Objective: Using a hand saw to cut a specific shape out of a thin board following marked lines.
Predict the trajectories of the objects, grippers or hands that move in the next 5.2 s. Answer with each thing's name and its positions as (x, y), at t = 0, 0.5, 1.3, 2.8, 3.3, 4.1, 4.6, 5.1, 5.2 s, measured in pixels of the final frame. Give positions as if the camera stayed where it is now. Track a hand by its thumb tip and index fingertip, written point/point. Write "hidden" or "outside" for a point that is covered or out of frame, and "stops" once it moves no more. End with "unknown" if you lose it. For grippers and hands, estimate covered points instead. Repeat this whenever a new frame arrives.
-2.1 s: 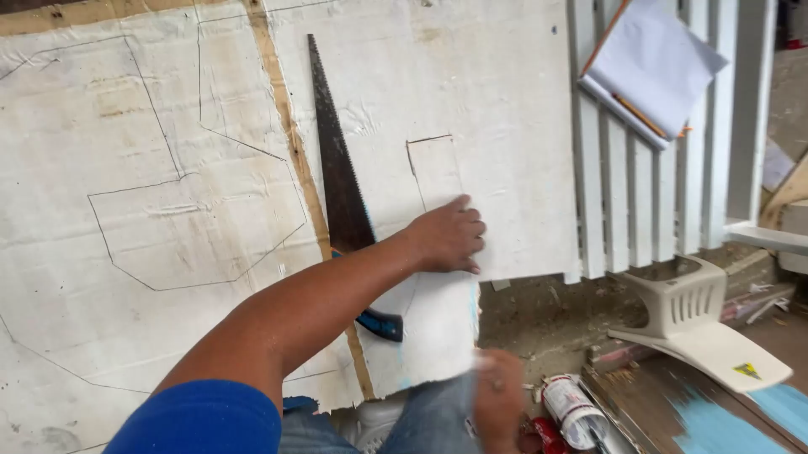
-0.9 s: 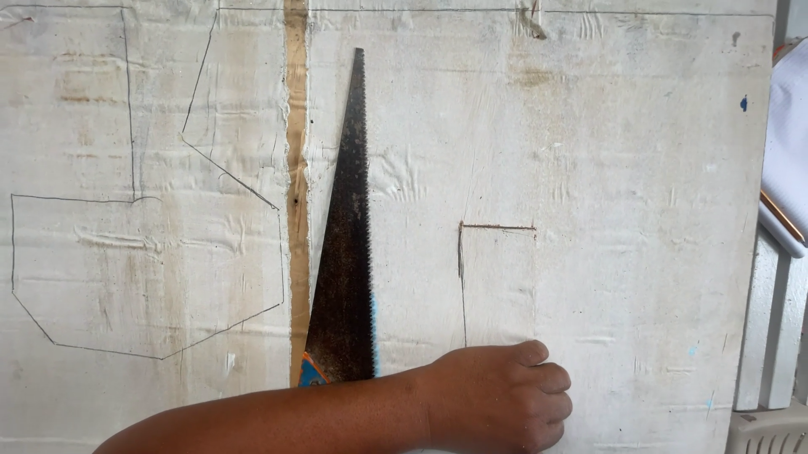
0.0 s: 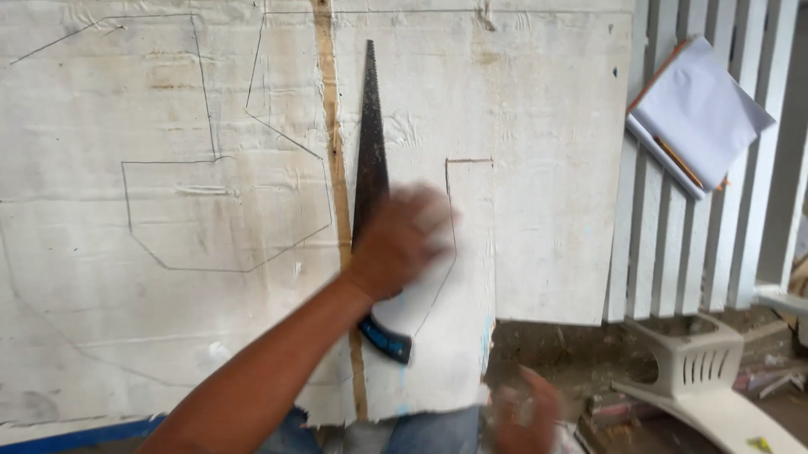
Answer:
hand saw with blue handle: (371, 202) (403, 253) (516, 351) (534, 285) (519, 308) (497, 297) (504, 301) (483, 282) (502, 323)
left hand: (448, 247)/(450, 219) (352, 168)/(328, 130) (425, 253)/(424, 184) (421, 268)/(431, 194) stops
right hand: (507, 386)/(525, 367) (415, 383)/(429, 320) outside/(574, 443) outside/(590, 404) outside/(565, 397) outside/(547, 385) outside/(541, 379) (503, 428)/(516, 354) outside/(547, 414)

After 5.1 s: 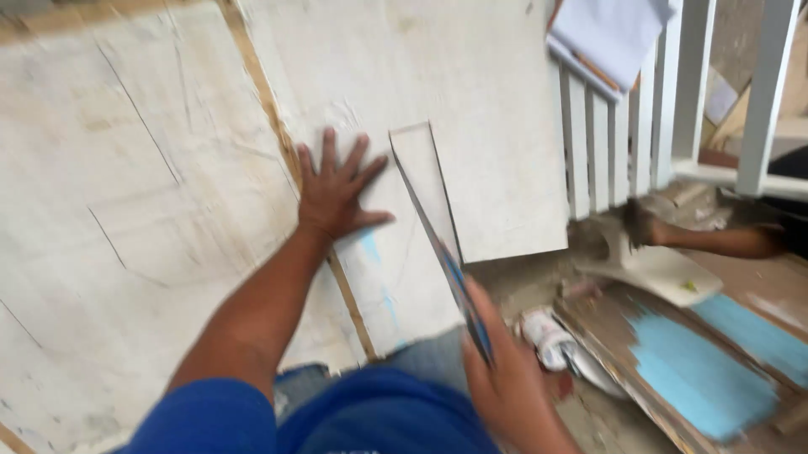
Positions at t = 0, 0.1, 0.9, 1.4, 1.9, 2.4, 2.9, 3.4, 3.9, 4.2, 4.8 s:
hand saw with blue handle: (436, 242) (454, 272) (432, 226) (426, 220) (428, 225) (431, 242) (421, 242) (454, 256) (428, 212) (422, 208) (440, 208)
right hand: (468, 336)/(474, 281) (493, 378)/(501, 319) (460, 308)/(463, 255) (459, 305)/(462, 250) (458, 311)/(463, 259) (450, 325)/(454, 273) (430, 334)/(440, 272) (492, 355)/(499, 288) (459, 271)/(460, 218) (438, 277)/(451, 221) (474, 257)/(477, 205)

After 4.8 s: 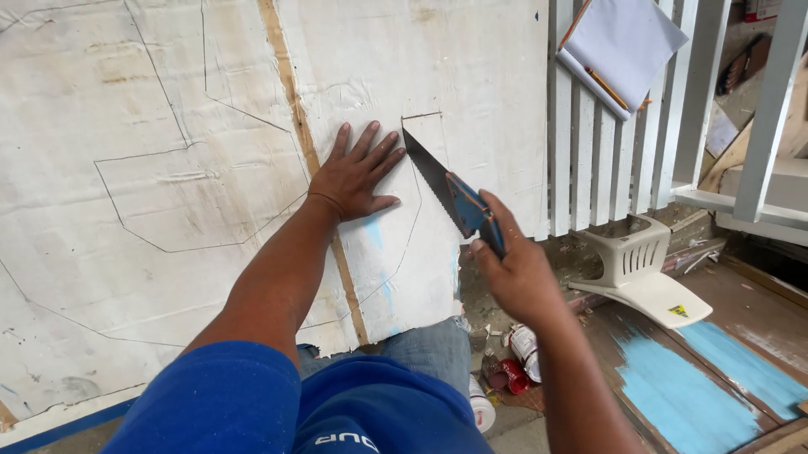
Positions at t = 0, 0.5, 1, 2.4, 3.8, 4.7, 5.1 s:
hand saw with blue handle: (451, 193) (449, 197) (412, 200) (444, 198) (440, 186) (462, 219) (481, 259)
right hand: (481, 244)/(487, 194) (473, 248)/(481, 198) (407, 261)/(420, 208) (464, 255)/(473, 200) (457, 249)/(466, 199) (492, 288)/(494, 237) (520, 340)/(526, 285)

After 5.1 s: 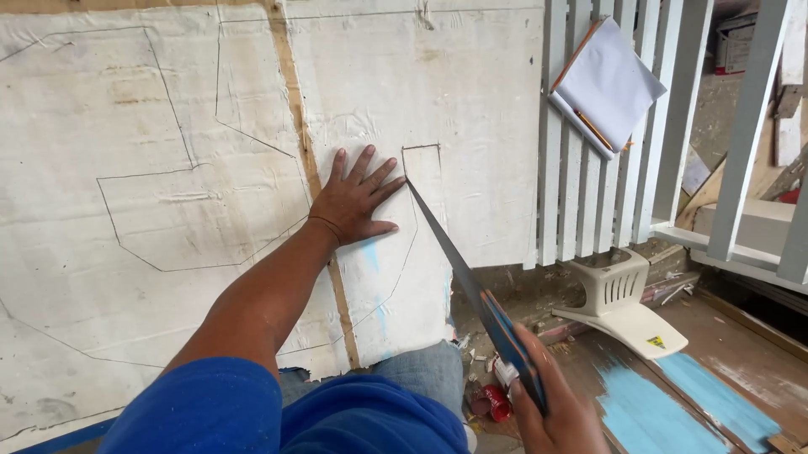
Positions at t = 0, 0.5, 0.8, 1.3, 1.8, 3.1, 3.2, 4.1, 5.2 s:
hand saw with blue handle: (475, 290) (478, 297) (443, 238) (455, 263) (475, 292) (433, 224) (447, 250) (427, 223) (462, 296)
right hand: (510, 371)/(517, 317) (490, 345)/(493, 293) (468, 302)/(472, 253) (486, 358)/(496, 303) (506, 368)/(513, 316) (452, 290)/(460, 242) (475, 324)/(485, 271) (447, 289)/(451, 242) (489, 380)/(493, 320)

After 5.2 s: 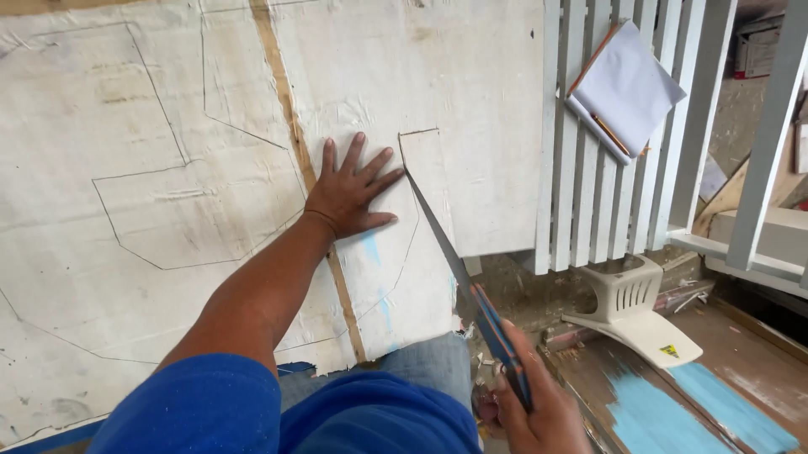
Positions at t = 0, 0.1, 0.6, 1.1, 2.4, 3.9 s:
hand saw with blue handle: (467, 284) (457, 262) (456, 265) (451, 250) (460, 259) (454, 260)
right hand: (499, 370)/(501, 308) (490, 347)/(494, 289) (481, 353)/(486, 298) (496, 331)/(497, 272) (492, 340)/(497, 290) (479, 347)/(484, 294)

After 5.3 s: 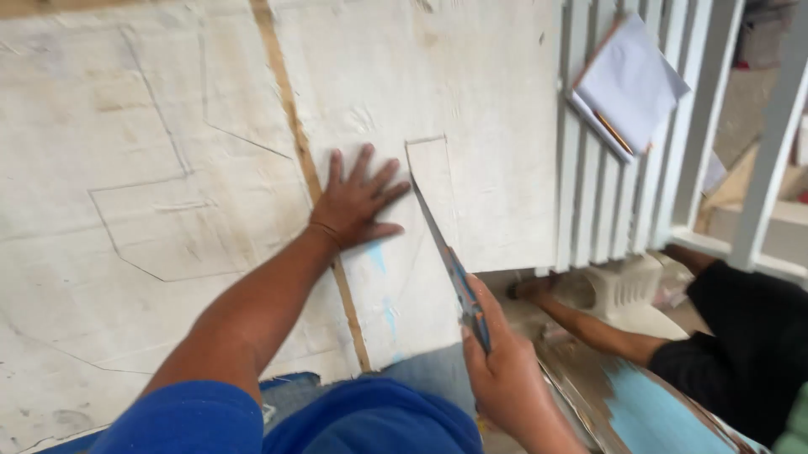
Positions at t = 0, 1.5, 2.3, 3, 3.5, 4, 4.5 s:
hand saw with blue handle: (451, 261) (458, 253) (456, 245) (477, 297) (483, 298) (477, 286) (457, 249)
right hand: (467, 320)/(473, 267) (486, 320)/(489, 265) (486, 328)/(485, 277) (513, 395)/(520, 336) (514, 388)/(519, 335) (515, 376)/(515, 325) (477, 315)/(479, 266)

